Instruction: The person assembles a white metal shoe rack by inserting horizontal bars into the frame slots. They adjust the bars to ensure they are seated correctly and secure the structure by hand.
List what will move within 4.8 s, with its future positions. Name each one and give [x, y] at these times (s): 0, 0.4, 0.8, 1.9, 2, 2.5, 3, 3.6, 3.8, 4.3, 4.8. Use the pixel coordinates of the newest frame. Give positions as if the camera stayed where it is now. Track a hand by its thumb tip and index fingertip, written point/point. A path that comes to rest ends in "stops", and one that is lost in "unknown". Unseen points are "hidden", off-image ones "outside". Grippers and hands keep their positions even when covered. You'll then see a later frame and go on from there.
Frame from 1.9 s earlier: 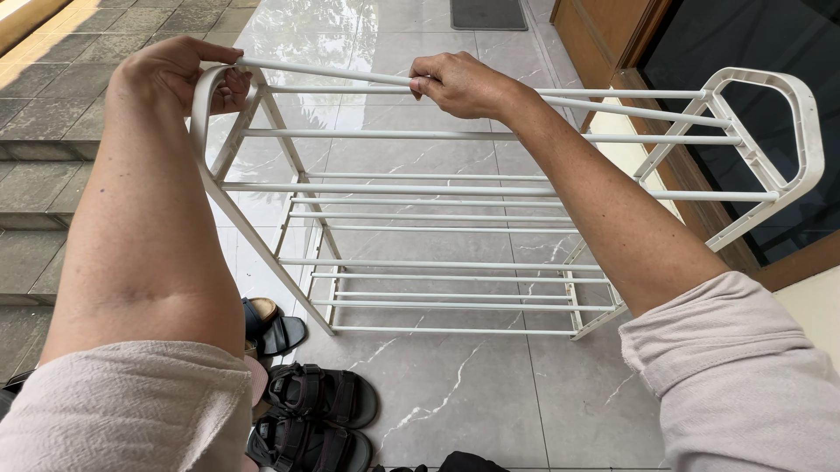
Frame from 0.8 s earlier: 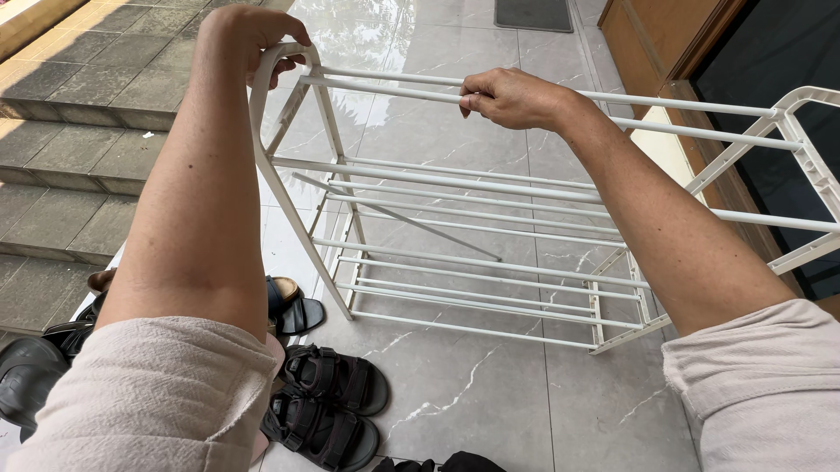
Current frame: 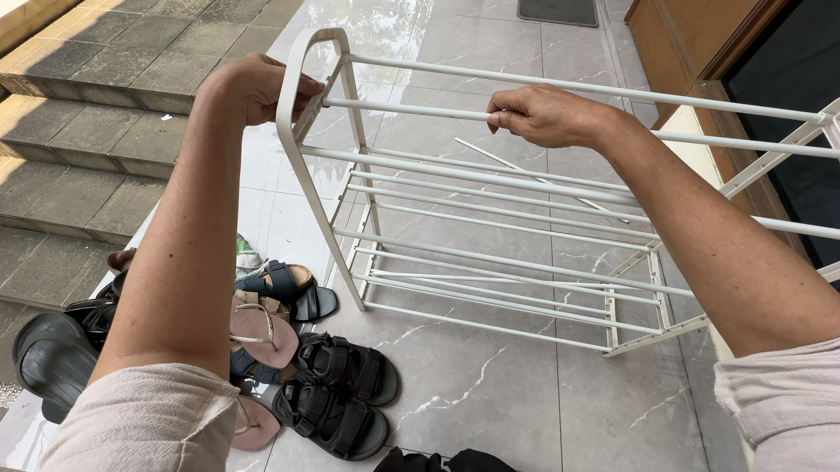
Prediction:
white metal rod: [577, 126] [576, 125] [581, 123] [571, 136] [552, 139] [553, 131] stops
left hand: [318, 83]/[310, 90] [321, 84]/[315, 94] [320, 85]/[320, 92] [329, 85]/[326, 101] [322, 84]/[321, 101] [347, 91]/[341, 102] stops
right hand: [489, 118]/[497, 133] [491, 116]/[499, 131] [494, 115]/[502, 131] [491, 123]/[501, 141] [483, 126]/[495, 145] [479, 121]/[487, 140] [489, 125]/[496, 138] outside outside/[825, 164] outside outside

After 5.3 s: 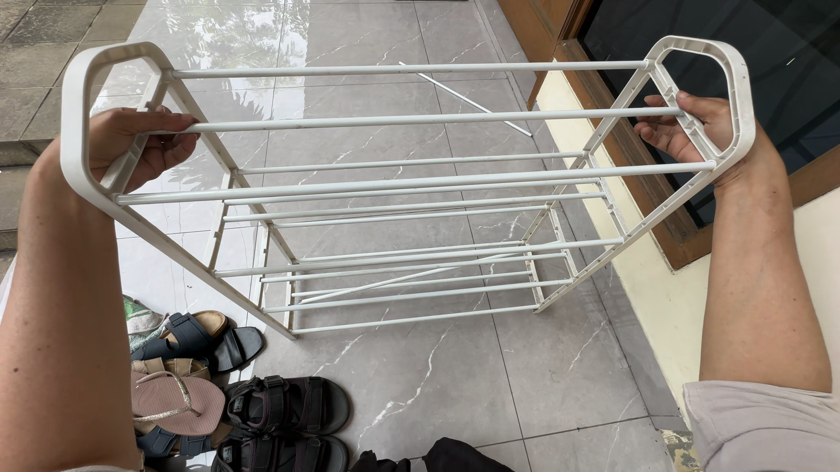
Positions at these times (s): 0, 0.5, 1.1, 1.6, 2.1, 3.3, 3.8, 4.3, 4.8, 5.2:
left hand: [182, 116]/[187, 125] [171, 112]/[177, 123] [140, 88]/[179, 128] [186, 118]/[195, 129] [176, 118]/[187, 129] [180, 113]/[187, 126] [179, 115]/[186, 125] [183, 110]/[191, 123] [185, 115]/[200, 116] [198, 113]/[208, 123]
right hand: [680, 89]/[654, 99] [677, 90]/[647, 117] [652, 102]/[646, 129] [691, 89]/[651, 112] [688, 74]/[639, 101] [680, 106]/[657, 106] [688, 99]/[664, 102] [688, 91]/[670, 101] [674, 112]/[664, 116] [684, 109]/[670, 112]

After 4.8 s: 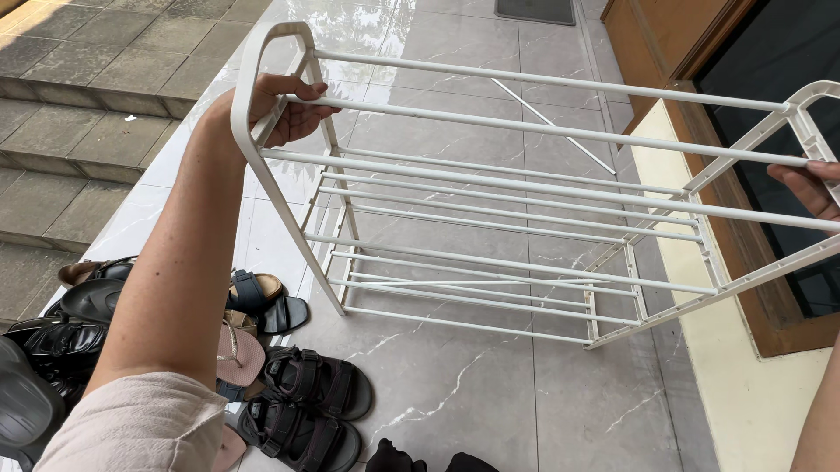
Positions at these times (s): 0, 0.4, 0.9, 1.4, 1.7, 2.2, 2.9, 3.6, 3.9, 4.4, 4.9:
white metal rod: [535, 127] [538, 129] [526, 125] [522, 125] [523, 124] [524, 120] [522, 117] [503, 115] stops
left hand: [312, 89]/[322, 93] [322, 89]/[328, 100] [308, 83]/[313, 95] [306, 90]/[307, 99] [305, 90]/[310, 100] [306, 89]/[312, 99] [358, 68]/[347, 24] [752, 152]/[749, 150] [750, 154]/[746, 150] stops
right hand: [806, 173]/[792, 175] [821, 172]/[801, 173] outside/[814, 165] [822, 168]/[812, 168] [839, 160]/[812, 164] [838, 158]/[812, 161] [827, 151]/[822, 153] outside/[816, 154] outside/[827, 157] outside/[823, 158] [839, 148]/[816, 157]

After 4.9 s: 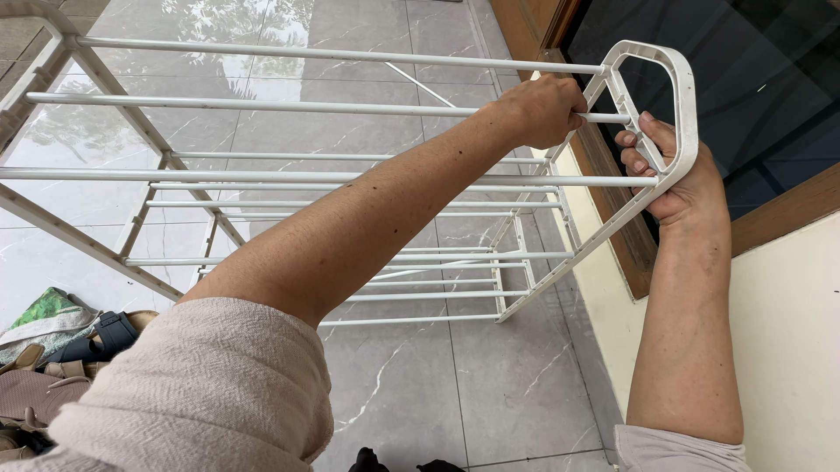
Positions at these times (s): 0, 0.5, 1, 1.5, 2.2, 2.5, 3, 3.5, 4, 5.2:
white metal rod: [344, 108] [341, 109] [339, 110] [332, 108] [340, 108] [338, 107] [355, 102] [370, 106] [372, 107] [349, 110]
white metal shoe rack: [361, 205] [359, 207] [359, 208] [354, 207] [359, 208] [356, 206] [357, 207] [337, 223] [337, 223] [353, 217]
left hand: [579, 121]/[578, 121] [578, 122]/[576, 122] [577, 125]/[575, 125] [577, 125]/[575, 125] [579, 125]/[578, 118] [581, 124]/[579, 120] [583, 119]/[582, 113] [556, 122]/[566, 104] [551, 125]/[554, 110] outside
right hand: [646, 110]/[634, 120] [640, 114]/[625, 125] [639, 113]/[624, 124] [634, 114]/[618, 124] [638, 115]/[622, 114] [636, 115]/[620, 119] [649, 108]/[623, 119] [569, 51]/[582, 18] [333, 128]/[325, 99] [316, 117]/[315, 107]

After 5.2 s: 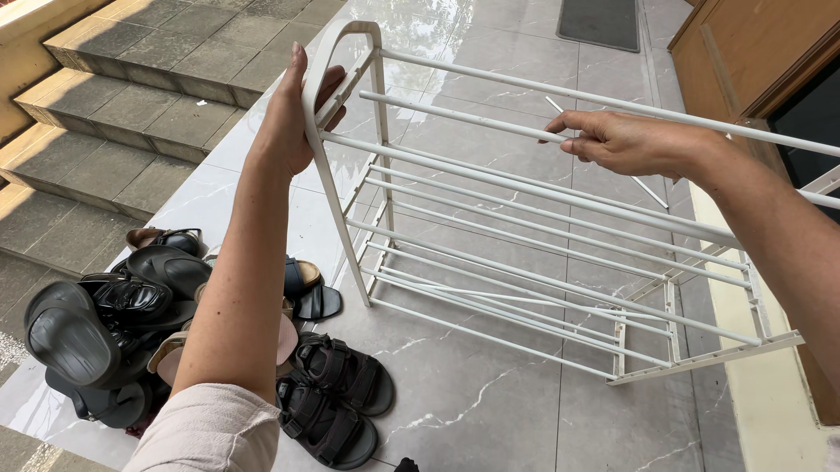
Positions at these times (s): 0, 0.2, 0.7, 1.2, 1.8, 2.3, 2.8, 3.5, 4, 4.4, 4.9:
white metal rod: [584, 144] [569, 139] [567, 138] [568, 141] [567, 140] [565, 140] [568, 143] [584, 148] [579, 146] [568, 147] [565, 144]
left hand: [293, 55]/[323, 66] [273, 51]/[338, 76] [320, 76]/[339, 80] [321, 77]/[340, 80] [325, 78]/[336, 81] [324, 79]/[340, 82] [325, 78]/[339, 83] [341, 96]/[296, 48] [466, 128]/[472, 116] [466, 124]/[463, 123] [471, 123]/[460, 129]
right hand: [554, 145]/[545, 136] [553, 143]/[544, 136] [552, 143]/[543, 139] [557, 144]/[543, 138] [561, 147]/[548, 143] [556, 144]/[541, 138] [546, 144]/[540, 141] [542, 141]/[543, 154] [551, 141]/[553, 136] outside outside

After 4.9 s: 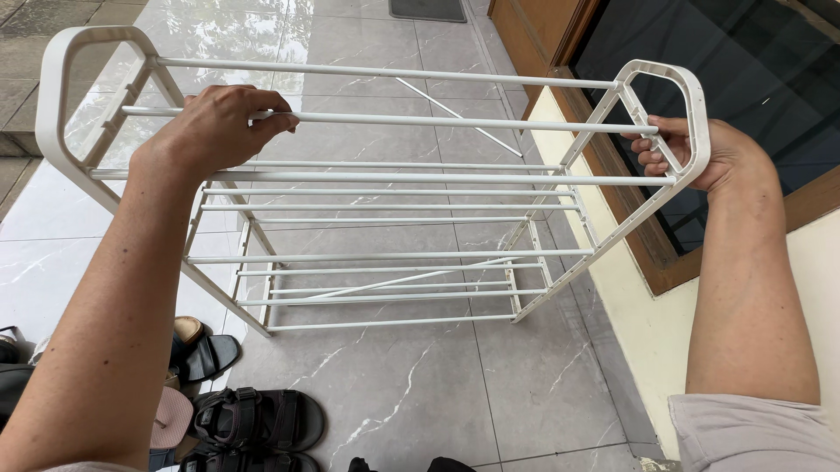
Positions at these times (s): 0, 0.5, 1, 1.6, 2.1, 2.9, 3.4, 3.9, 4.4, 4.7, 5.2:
left hand: [293, 118]/[287, 127] [288, 120]/[284, 123] [286, 120]/[283, 120] [289, 124]/[283, 120] [289, 124]/[283, 119] [288, 122]/[282, 120] [292, 121]/[287, 124] [296, 121]/[290, 121] [300, 124]/[295, 127] [23, 5]/outside outside/[106, 66]
right hand: [649, 113]/[632, 135] [654, 112]/[644, 129] [650, 118]/[648, 133] [643, 121]/[639, 135] [651, 109]/[625, 134] [643, 107]/[613, 135] [649, 108]/[617, 136] [608, 87]/[629, 51] [345, 130]/[362, 136] [347, 126]/[366, 134] [358, 128]/[373, 134]

